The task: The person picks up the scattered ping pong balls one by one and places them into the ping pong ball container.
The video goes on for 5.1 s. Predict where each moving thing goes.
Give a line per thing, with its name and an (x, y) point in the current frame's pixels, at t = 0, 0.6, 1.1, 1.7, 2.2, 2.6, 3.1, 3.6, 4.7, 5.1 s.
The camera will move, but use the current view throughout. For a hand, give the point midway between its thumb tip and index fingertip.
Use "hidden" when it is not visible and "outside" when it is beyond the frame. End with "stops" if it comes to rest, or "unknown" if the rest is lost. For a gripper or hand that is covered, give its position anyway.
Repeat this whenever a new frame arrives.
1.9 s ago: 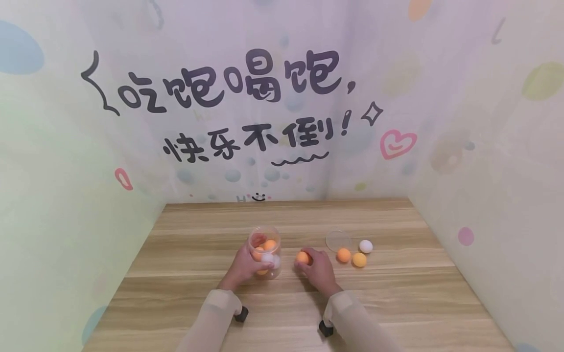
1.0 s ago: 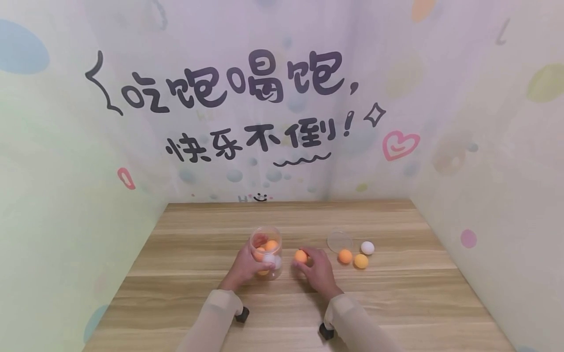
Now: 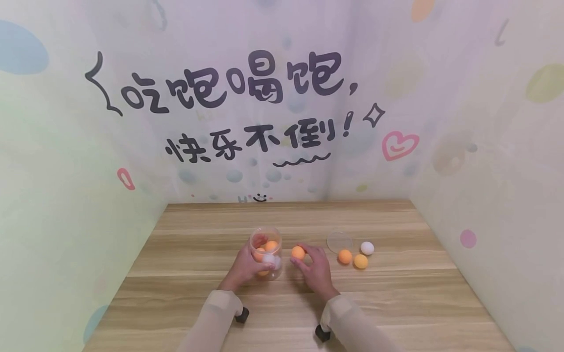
orange ping pong ball: (298, 253) (298, 248) (297, 247) (293, 244) (289, 244) (288, 244) (287, 243) (285, 241) (280, 236) (276, 235)
right hand: (293, 251) (294, 247) (293, 246) (290, 242) (285, 242) (285, 241) (284, 240) (281, 238) (276, 234) (275, 234)

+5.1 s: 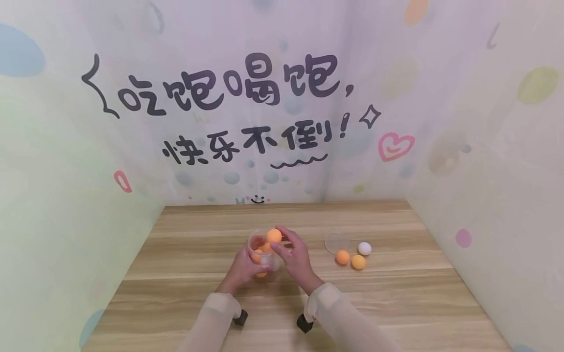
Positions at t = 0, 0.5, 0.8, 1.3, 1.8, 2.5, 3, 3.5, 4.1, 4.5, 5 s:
orange ping pong ball: (274, 236) (257, 252) stops
right hand: (273, 235) (273, 238) (274, 239) (275, 239) (275, 240) (279, 246) (283, 249) (289, 250) (292, 252) (295, 253) (296, 256)

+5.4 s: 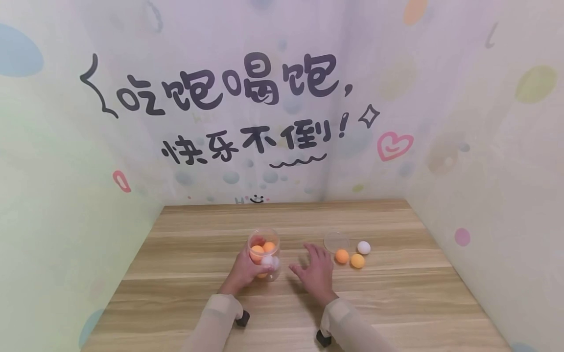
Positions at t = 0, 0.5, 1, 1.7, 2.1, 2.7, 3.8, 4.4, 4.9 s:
orange ping pong ball: (341, 256) (341, 256) (341, 256) (341, 256) (341, 256) hidden hidden (315, 259) (315, 260)
right hand: (297, 254) (300, 253) (303, 253) (309, 250) (309, 250) (312, 250) (312, 254) (311, 258) (309, 259)

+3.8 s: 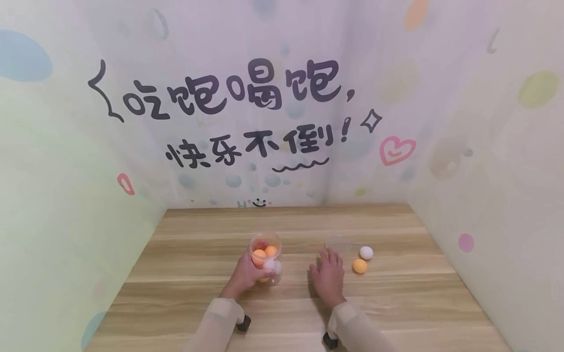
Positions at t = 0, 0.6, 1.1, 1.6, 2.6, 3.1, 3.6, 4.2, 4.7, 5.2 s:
orange ping pong ball: hidden (317, 263) (317, 264) (316, 264) (312, 264) (307, 263) (303, 262) (300, 262) (297, 262) (294, 259)
right hand: (314, 258) (313, 262) (311, 263) (310, 262) (307, 262) (302, 261) (298, 260) (295, 260) (292, 260) (289, 255)

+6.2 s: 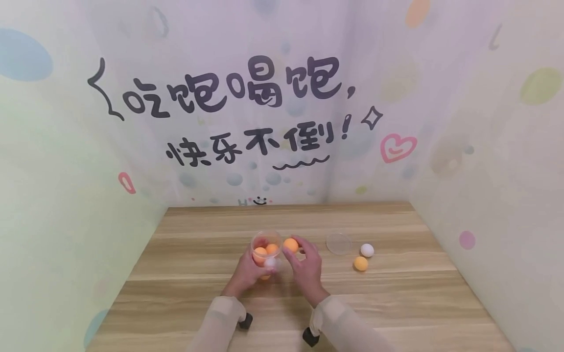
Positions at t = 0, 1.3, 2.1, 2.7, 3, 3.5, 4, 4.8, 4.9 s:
orange ping pong ball: (291, 245) (281, 240) (274, 242) (274, 242) (274, 242) (273, 242) (273, 250) stops
right hand: (286, 243) (276, 237) (270, 239) (269, 240) (269, 240) (269, 240) (271, 240) (287, 249) (287, 251)

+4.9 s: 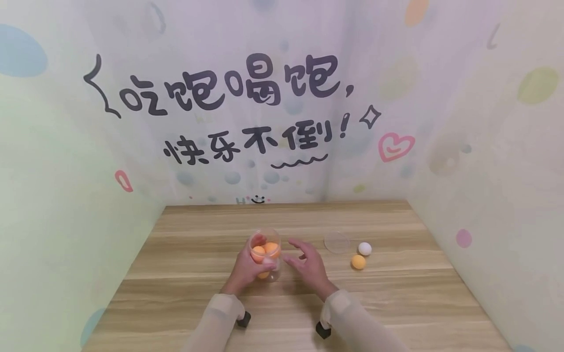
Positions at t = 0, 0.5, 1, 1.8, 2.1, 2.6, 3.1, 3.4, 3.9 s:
right hand: (286, 249) (289, 253) (292, 256) (296, 255) (297, 255) (301, 255) unknown

